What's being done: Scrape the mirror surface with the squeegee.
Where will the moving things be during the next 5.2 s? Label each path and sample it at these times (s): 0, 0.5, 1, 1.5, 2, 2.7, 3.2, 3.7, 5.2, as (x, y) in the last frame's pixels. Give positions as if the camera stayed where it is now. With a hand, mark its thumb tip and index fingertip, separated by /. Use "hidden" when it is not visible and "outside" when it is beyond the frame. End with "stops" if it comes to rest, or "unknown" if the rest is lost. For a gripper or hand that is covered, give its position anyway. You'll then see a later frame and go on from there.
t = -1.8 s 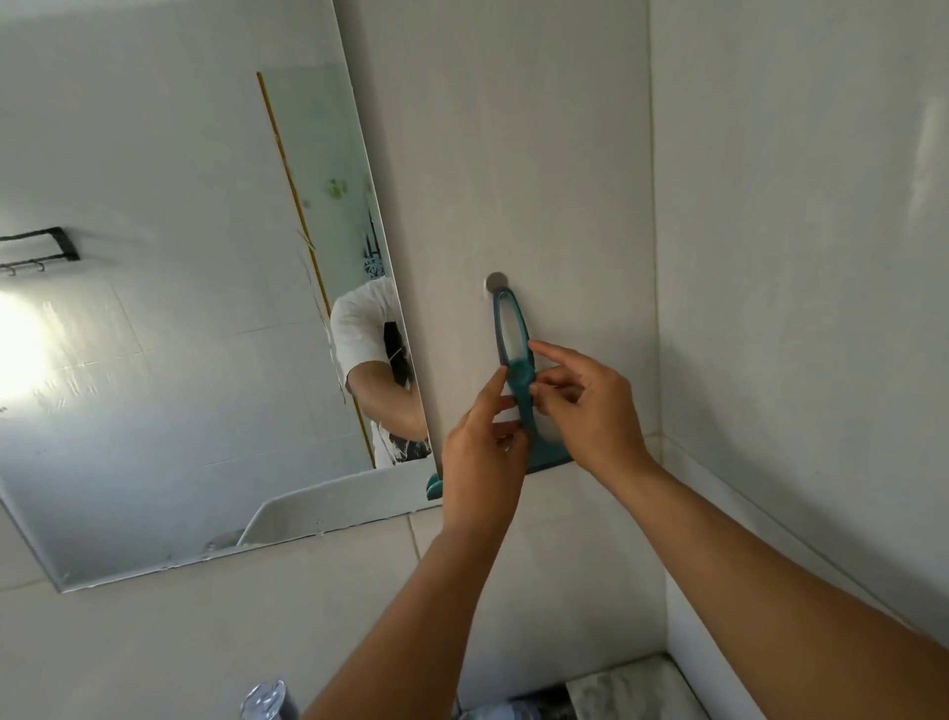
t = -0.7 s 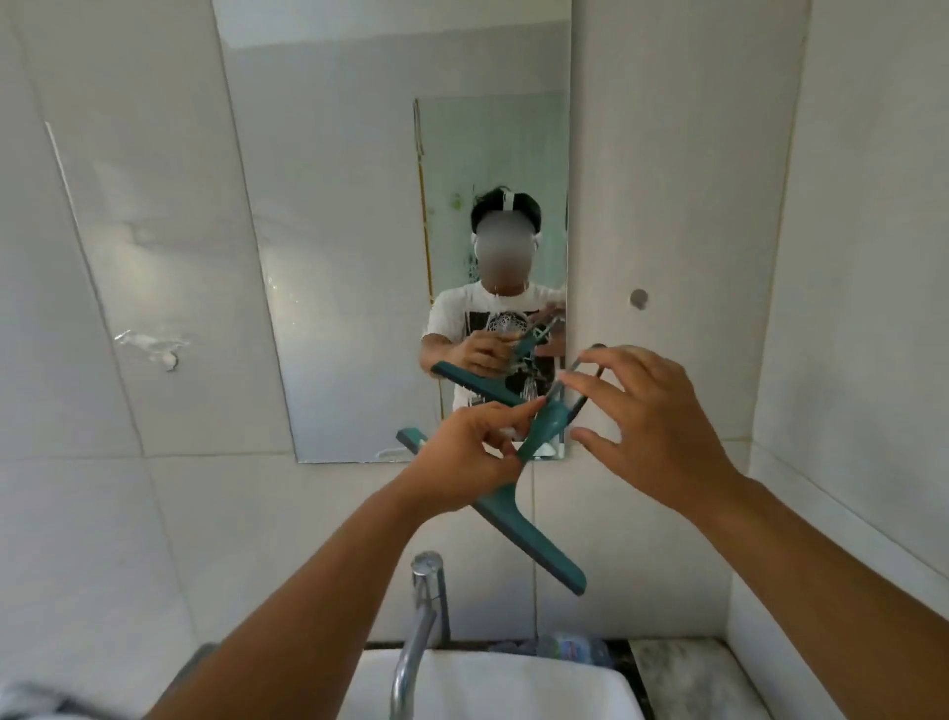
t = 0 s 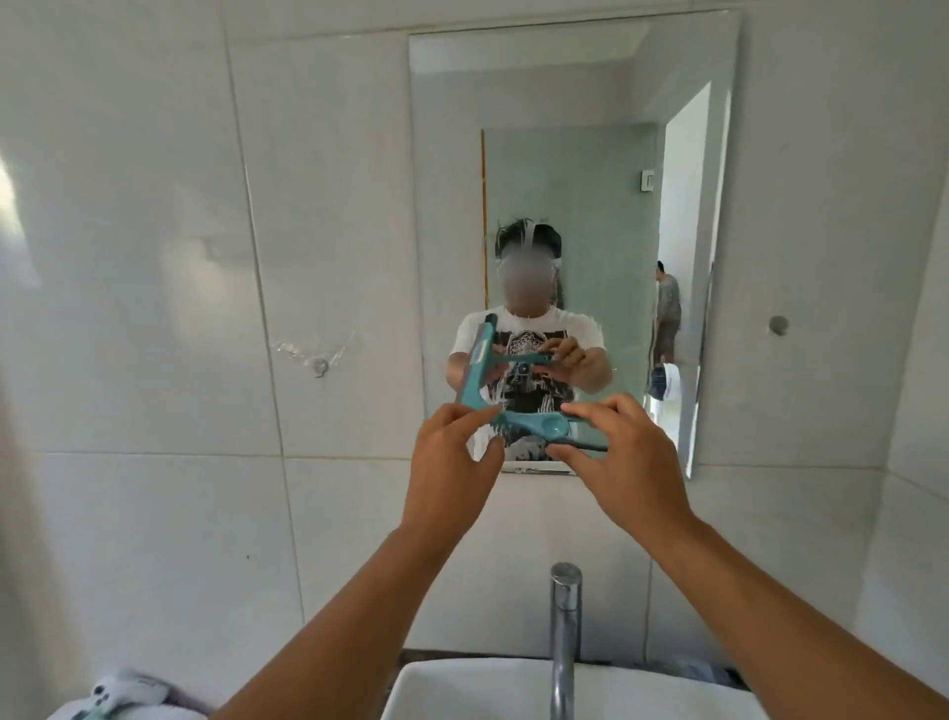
teal squeegee: (512, 422) (469, 420) (493, 409) (498, 334) (472, 207) (446, 106) (457, 105) (486, 103) (586, 235)
left hand: (500, 435)/(496, 399) (432, 418)/(431, 403) (463, 406)/(465, 380) (453, 335)/(445, 312) (431, 347)/(420, 308) (428, 319)/(424, 281) (430, 323)/(423, 282) (428, 324)/(425, 286) (422, 323)/(425, 288)
right hand: (548, 453)/(563, 407) (491, 460)/(519, 431) (491, 456)/(515, 418) (500, 369)/(517, 326) (490, 232)/(493, 192) (477, 119)/(459, 87) (490, 114)/(466, 91) (524, 110)/(499, 92) (563, 237)/(597, 218)

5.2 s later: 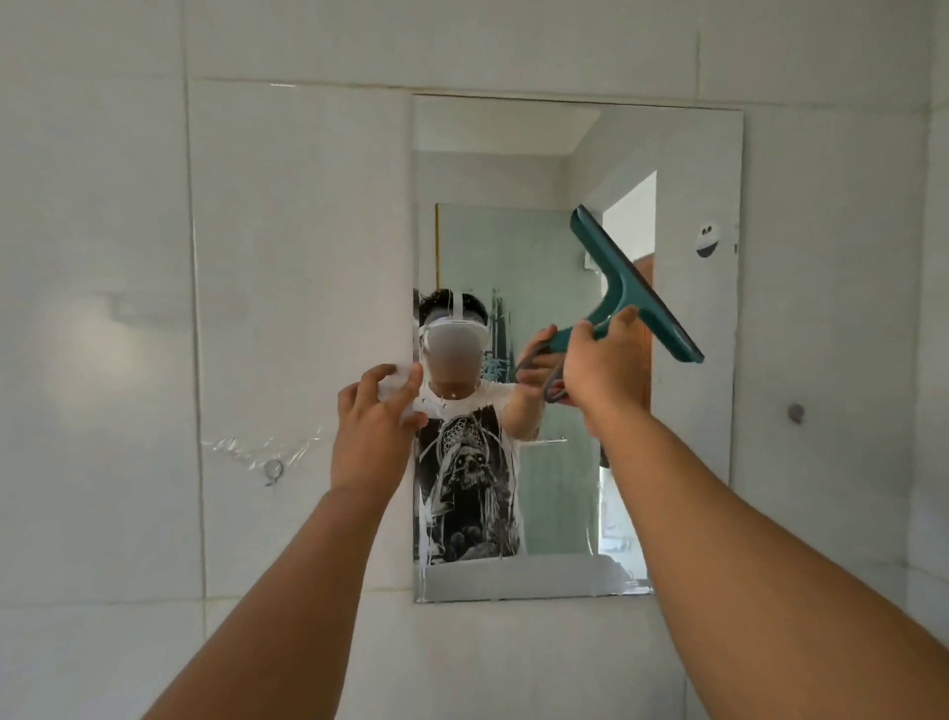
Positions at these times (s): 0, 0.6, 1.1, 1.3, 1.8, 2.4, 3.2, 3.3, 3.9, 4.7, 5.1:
teal squeegee: (618, 315) (499, 332) (547, 346) (554, 344) (670, 349) (693, 427) (571, 484) (541, 487) (513, 495) (489, 547) (539, 561)
left hand: (414, 412)/(418, 368) (417, 413)/(416, 369) (419, 415)/(417, 377) (417, 418)/(415, 378) (415, 420)/(416, 380) (417, 386)/(406, 342) (423, 368)/(417, 334) (422, 368)/(416, 334) (423, 367)/(415, 332) (423, 371)/(415, 327) (428, 378)/(415, 327)
right hand: (592, 317)/(624, 296) (476, 374)/(506, 323) (575, 382)/(554, 329) (587, 376)/(563, 327) (702, 382)/(680, 330) (683, 478)/(701, 427) (530, 484)/(582, 463) (497, 500)/(552, 473) (467, 509)/(521, 480) (492, 607)/(502, 537) (572, 600)/(551, 541)

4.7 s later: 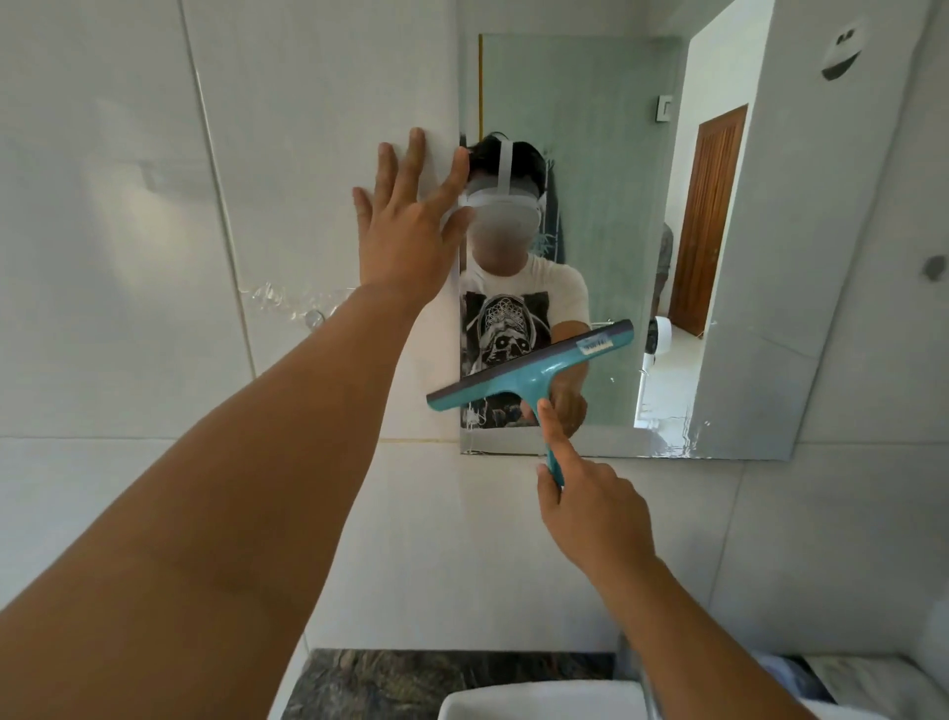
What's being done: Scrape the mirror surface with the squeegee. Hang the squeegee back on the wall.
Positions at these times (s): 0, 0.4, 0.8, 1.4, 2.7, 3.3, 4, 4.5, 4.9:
teal squeegee: (540, 404) (592, 420) (650, 431) (650, 431) (746, 448) (739, 490) (721, 555) (751, 574) (760, 635)
left hand: (468, 210)/(459, 154) (475, 218)/(459, 153) (478, 224)/(463, 154) (484, 312)/(464, 244) (478, 435)/(462, 328) (477, 437)/(459, 328) (479, 433)/(461, 326) (633, 556)/(631, 474) (735, 626)/(747, 580)
right hand: (541, 460)/(554, 393) (625, 458)/(608, 400) (685, 467)/(667, 417) (684, 469)/(667, 420) (779, 501)/(758, 443) (727, 542)/(747, 484) (718, 599)/(729, 547) (765, 632)/(771, 568) (803, 719)/(783, 625)

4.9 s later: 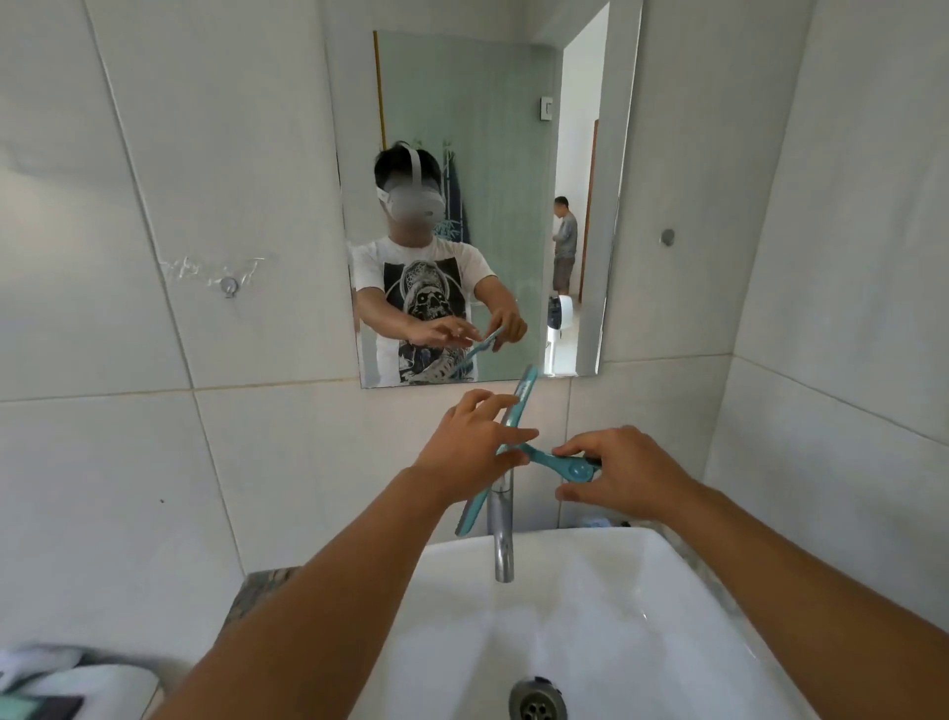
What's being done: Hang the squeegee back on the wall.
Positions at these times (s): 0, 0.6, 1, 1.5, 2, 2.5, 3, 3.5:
teal squeegee: (540, 457) (559, 462) (571, 442) (624, 445) (666, 386) (685, 320) (673, 314) (671, 319)
left hand: (526, 455)/(537, 430) (549, 474)/(567, 443) (572, 446)/(571, 419) (631, 457)/(619, 422) (654, 368)/(644, 341) (679, 302)/(669, 276) (666, 301)/(660, 273) (663, 310)/(656, 281)
right hand: (553, 491)/(554, 452) (585, 459)/(581, 415) (595, 415)/(607, 347) (633, 403)/(632, 372) (672, 359)/(668, 332) (691, 293)/(690, 269) (678, 291)/(679, 268) (679, 295)/(682, 276)

